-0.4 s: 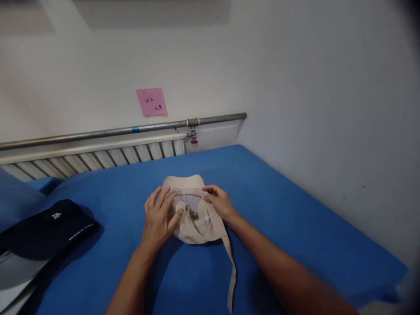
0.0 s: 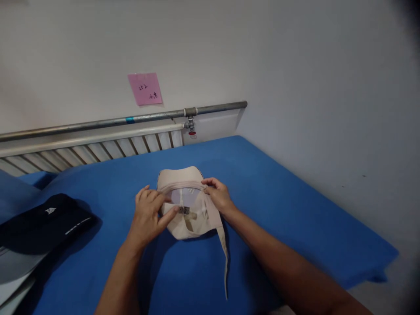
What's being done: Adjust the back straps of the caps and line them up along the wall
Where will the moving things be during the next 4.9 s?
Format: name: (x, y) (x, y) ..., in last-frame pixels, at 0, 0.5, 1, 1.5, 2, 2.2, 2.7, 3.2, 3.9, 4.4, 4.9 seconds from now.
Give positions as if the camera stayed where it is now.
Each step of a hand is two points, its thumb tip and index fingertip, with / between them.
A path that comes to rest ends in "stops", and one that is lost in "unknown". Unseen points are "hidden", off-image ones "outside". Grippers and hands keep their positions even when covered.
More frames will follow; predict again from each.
beige baseball cap: (186, 203) (189, 196) (179, 200) (174, 201) (173, 208) (172, 213) (176, 204) (179, 203) stops
left hand: (177, 207)/(171, 202) (173, 212)/(177, 212) (156, 199)/(158, 200) (147, 199)/(149, 198) (156, 207)/(159, 210) (160, 213)/(163, 216) (163, 206)/(164, 206) (165, 207)/(165, 208) (164, 206)/(165, 208) (169, 207)/(169, 209) (175, 209)/(172, 211)
right hand: (205, 190)/(202, 183) (212, 187)/(211, 181) (212, 183)/(210, 181) (218, 196)/(203, 194) (191, 200)/(189, 202) (180, 200)/(178, 204) (187, 202)/(184, 202) (185, 206)/(187, 208) (185, 208)/(187, 209) (184, 209)/(186, 212) (183, 212)/(184, 217)

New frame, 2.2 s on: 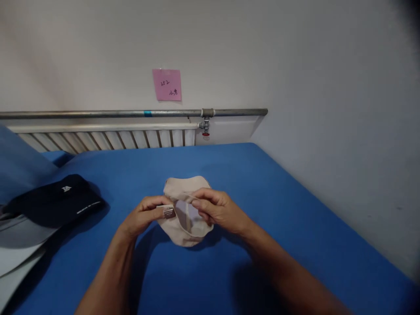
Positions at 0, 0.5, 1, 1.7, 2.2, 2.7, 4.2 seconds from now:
left hand: (169, 210)/(171, 213) (173, 203)/(173, 203) (174, 204)/(173, 205) (174, 203)/(173, 205) (178, 204)/(177, 207) (184, 208)/(180, 209) (189, 219)/(184, 224)
right hand: (193, 200)/(189, 203) (197, 202)/(194, 203) (195, 206)/(196, 209) (194, 208)/(195, 210) (193, 209)/(194, 213) (192, 212)/(192, 218) (191, 213)/(194, 216)

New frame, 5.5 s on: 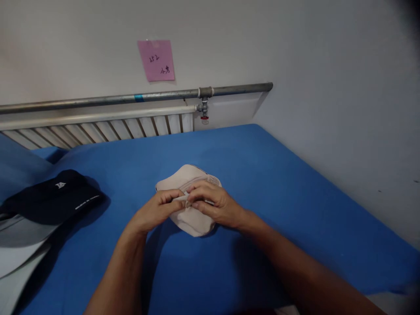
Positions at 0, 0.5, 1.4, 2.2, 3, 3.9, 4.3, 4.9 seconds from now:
beige baseball cap: (190, 199) (188, 201) (188, 201) (190, 203) (191, 203) (192, 202) (194, 199) (198, 214)
left hand: (188, 203)/(189, 207) (189, 208)/(193, 199) (192, 202)/(190, 191) (190, 201)/(188, 190) (191, 200)/(186, 192) (191, 201)/(193, 195) (199, 204)/(199, 207) (174, 220)/(169, 229)
right hand: (193, 204)/(189, 205) (196, 202)/(196, 201) (199, 200)/(200, 203) (195, 202)/(197, 201) (196, 202)/(195, 194) (211, 196)/(209, 191) (214, 194)/(211, 194) (226, 176)/(224, 183)

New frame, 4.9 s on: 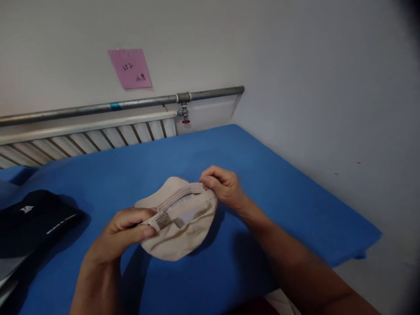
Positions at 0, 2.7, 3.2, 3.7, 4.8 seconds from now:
beige baseball cap: (178, 218) (151, 237) (151, 240) (165, 206) (174, 191)
right hand: (203, 177)/(202, 184) (182, 205)/(179, 205) (184, 211)/(180, 214) (188, 187)/(183, 190) (194, 176)/(189, 182)

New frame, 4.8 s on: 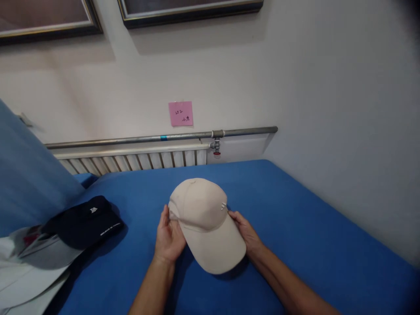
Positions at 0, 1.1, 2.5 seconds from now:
left hand: (169, 205)/(180, 202) (188, 233)/(184, 225) unknown
right hand: (226, 210)/(220, 215) (230, 226)/(227, 221) (283, 219)/(275, 217)

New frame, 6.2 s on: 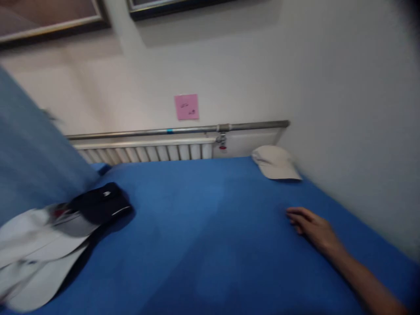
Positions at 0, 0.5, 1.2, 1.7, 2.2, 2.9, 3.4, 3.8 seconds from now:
navy baseball cap: (102, 203) (102, 203) (188, 171) (217, 199) (217, 221) (212, 224) (196, 223) (202, 228)

